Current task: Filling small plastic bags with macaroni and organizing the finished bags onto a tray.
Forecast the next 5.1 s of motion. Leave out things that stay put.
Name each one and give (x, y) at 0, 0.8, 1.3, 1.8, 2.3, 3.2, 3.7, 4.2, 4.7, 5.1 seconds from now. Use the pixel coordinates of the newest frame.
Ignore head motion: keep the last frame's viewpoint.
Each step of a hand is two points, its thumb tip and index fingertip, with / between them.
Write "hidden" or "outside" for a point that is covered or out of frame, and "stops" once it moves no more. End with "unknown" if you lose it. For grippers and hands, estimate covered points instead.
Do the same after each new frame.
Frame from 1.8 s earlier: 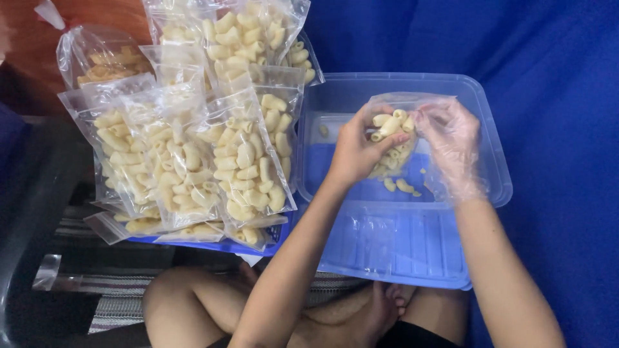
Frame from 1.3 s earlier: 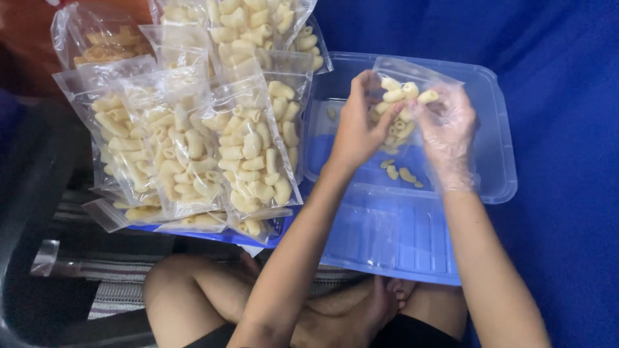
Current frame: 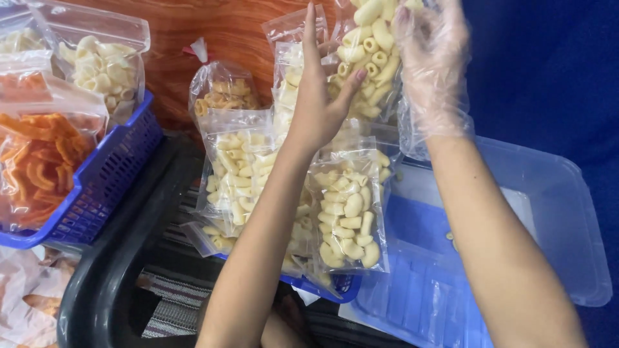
clear zip bag of macaroni: (369, 48) (353, 45) (372, 54) (370, 77) hidden hidden hidden hidden hidden hidden
empty clear zip bags: (452, 310) (452, 310) (452, 310) (452, 310) (452, 310) (444, 303) (466, 319) (489, 312) (493, 316) (478, 334)
left hand: (363, 69)/(308, 8) (351, 74)/(340, 33) (351, 69)/(341, 38) (385, 182)/(381, 153) (417, 334)/(421, 306) (427, 334)/(422, 291) (421, 323)/(426, 298) (423, 293)/(439, 292) (442, 299)/(447, 289) outside/(451, 317)
right hand: (398, 7)/outside (356, 67)/(364, 36) (358, 71)/(369, 41) (399, 104)/(419, 71) (430, 298)/(435, 293) (449, 304)/(453, 296) (467, 345)/(469, 298) (513, 337)/(514, 325) outside/(535, 296) (474, 321)/(502, 300)

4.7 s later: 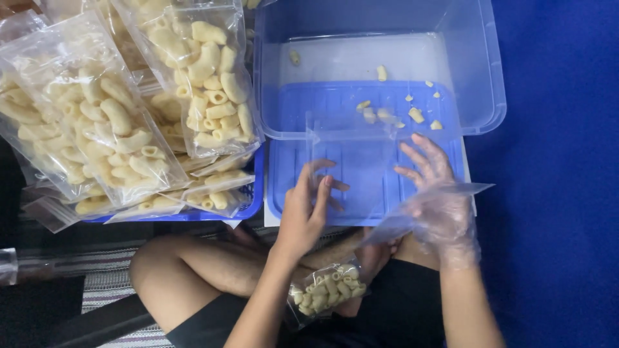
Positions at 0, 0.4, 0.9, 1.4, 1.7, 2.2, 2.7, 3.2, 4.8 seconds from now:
blue ribbed plastic lid: (366, 152) (366, 152) (366, 152) (366, 152) (366, 152) (366, 152) (366, 152) (391, 233) (353, 302)
empty clear zip bags: (372, 179) (378, 201) (395, 218) (411, 216) (396, 173) (402, 148) (388, 137) (396, 131) (360, 148)
left hand: (328, 179)/(336, 167) (374, 221)/(353, 192) (344, 221)/(347, 216) (334, 219)/(340, 214) (341, 223)/(348, 219) (352, 264)/(362, 257) (359, 271)/(369, 278) (389, 290)/(387, 309) (306, 312)/(310, 347)
right hand: (437, 209)/(420, 143) (377, 188)/(406, 158) (403, 200)/(418, 197) (413, 224)/(425, 224) (394, 145)/(399, 146) (405, 146)/(408, 129) (389, 154)/(401, 147) (392, 159)/(401, 146) (381, 190)/(382, 189)

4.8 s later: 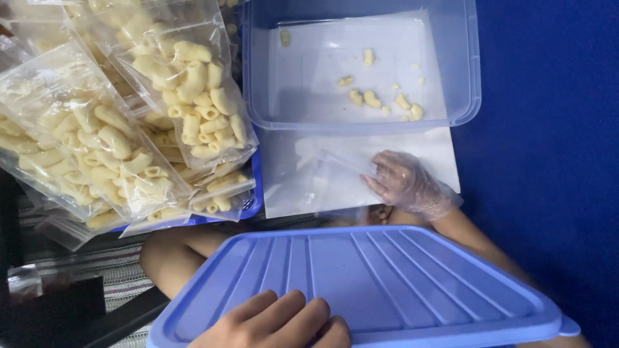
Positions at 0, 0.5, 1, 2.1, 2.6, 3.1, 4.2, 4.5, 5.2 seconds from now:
blue ribbed plastic lid: (348, 282) (391, 211) (415, 172) (356, 39) (355, 41) (361, 54) (365, 46) stops
empty clear zip bags: (343, 179) (341, 200) stops
right hand: (367, 171)/(368, 172) (421, 156)/(439, 166) (508, 137)/(512, 130) (467, 55)/(485, 21) (468, 46)/(482, 9) (375, 95)/(402, 43) (327, 45)/(335, 5) (312, 11)/outside (316, 83)/(325, 44)

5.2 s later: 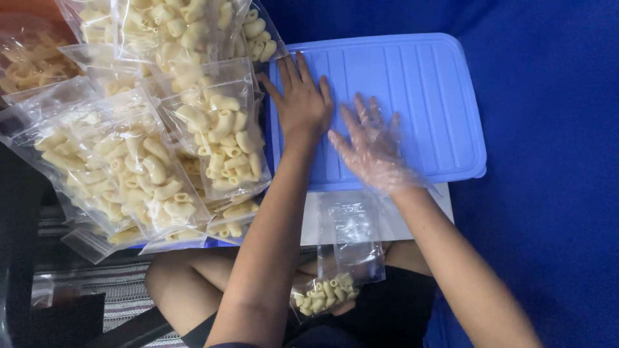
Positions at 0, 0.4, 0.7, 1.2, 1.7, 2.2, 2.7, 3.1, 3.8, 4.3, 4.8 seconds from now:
clear zip bag of macaroni: (325, 294) (325, 294) (325, 294) (335, 291) (332, 306) (297, 255) (311, 137) (325, 128) (365, 104) (359, 92) (438, 9)
left hand: (321, 77)/(296, 53) (327, 101)/(310, 68) (340, 285)/(344, 281) (329, 310)/(322, 283) (325, 318)/(308, 298) (315, 289)/(278, 251) (343, 178)/(288, 137) (335, 155)/(278, 118) (361, 138)/(327, 111) (357, 127)/(333, 116) (409, 62)/(403, 34)
right hand: (331, 134)/(341, 102) (326, 147)/(341, 107) (323, 135)/(342, 103) (293, 144)/(310, 105) (296, 138)/(309, 102) (293, 139)/(306, 99) (339, 137)/(336, 107) (321, 144)/(358, 73) (392, 120)/(390, 120) (382, 122)/(377, 118) (434, 59)/(462, 31)

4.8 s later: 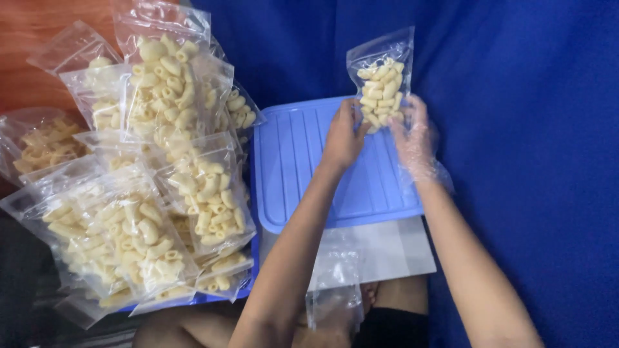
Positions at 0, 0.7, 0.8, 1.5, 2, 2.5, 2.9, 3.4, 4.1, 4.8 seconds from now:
clear zip bag of macaroni: (381, 85) (394, 66) (391, 67) (393, 66) (393, 66) (393, 66) (393, 66) (393, 66) (393, 66) (389, 62)
clear zip bag of macaroni: (208, 195) (208, 195) (208, 195) (208, 195) (208, 195) (207, 183) (272, 149) (343, 78) (331, 81) (332, 85)
left hand: (367, 124)/(358, 104) (363, 93)/(365, 83) (364, 91)/(363, 83) (367, 122)/(344, 90) (286, 188)/(273, 164) (205, 226)/(164, 204) (261, 188)/(213, 155) (335, 91)/(312, 70) (331, 113)/(299, 84) (337, 118)/(297, 92)
right hand: (387, 120)/(404, 99) (379, 110)/(391, 97) (375, 114)/(385, 98) (372, 113)/(378, 107) (303, 150)/(305, 142) (216, 219)/(230, 176) (266, 178)/(282, 148) (347, 98)/(363, 76) (338, 109)/(342, 102) (373, 109)/(394, 90)

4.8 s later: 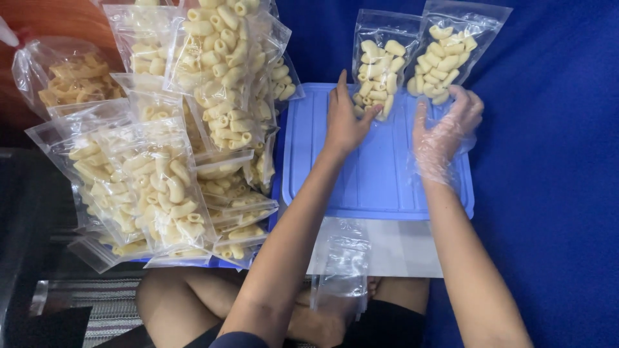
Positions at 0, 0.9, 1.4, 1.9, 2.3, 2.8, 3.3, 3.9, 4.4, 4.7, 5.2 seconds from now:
clear zip bag of macaroni: (448, 56) (440, 124) (427, 132) (430, 118) (432, 124) (426, 133) (426, 133) (426, 133) (426, 133) hidden hidden
clear zip bag of macaroni: (380, 70) (378, 113) (387, 125) (392, 113) (381, 108) stops
clear zip bag of macaroni: (166, 189) (166, 189) (166, 189) (166, 189) (166, 189) (166, 189) (168, 182) (224, 177) (362, 154) (426, 105) (421, 110)
left hand: (381, 106)/(344, 71) (380, 134)/(351, 97) (403, 151)/(368, 112) (400, 155)/(379, 109) (379, 164)/(370, 123) (308, 181)/(311, 157) (165, 211)/(110, 194) (196, 224)/(162, 194) (335, 200)/(323, 162) (407, 149)/(403, 112) (431, 149)/(410, 107)
right hand: (421, 103)/(453, 87) (477, 128)/(477, 133) (418, 156)/(426, 133) (422, 138)/(422, 127) (407, 146)/(415, 133) (315, 170)/(314, 159) (176, 218)/(184, 191) (208, 212)/(221, 183) (349, 183)/(386, 157) (411, 140)/(447, 111) (436, 121)/(448, 101)

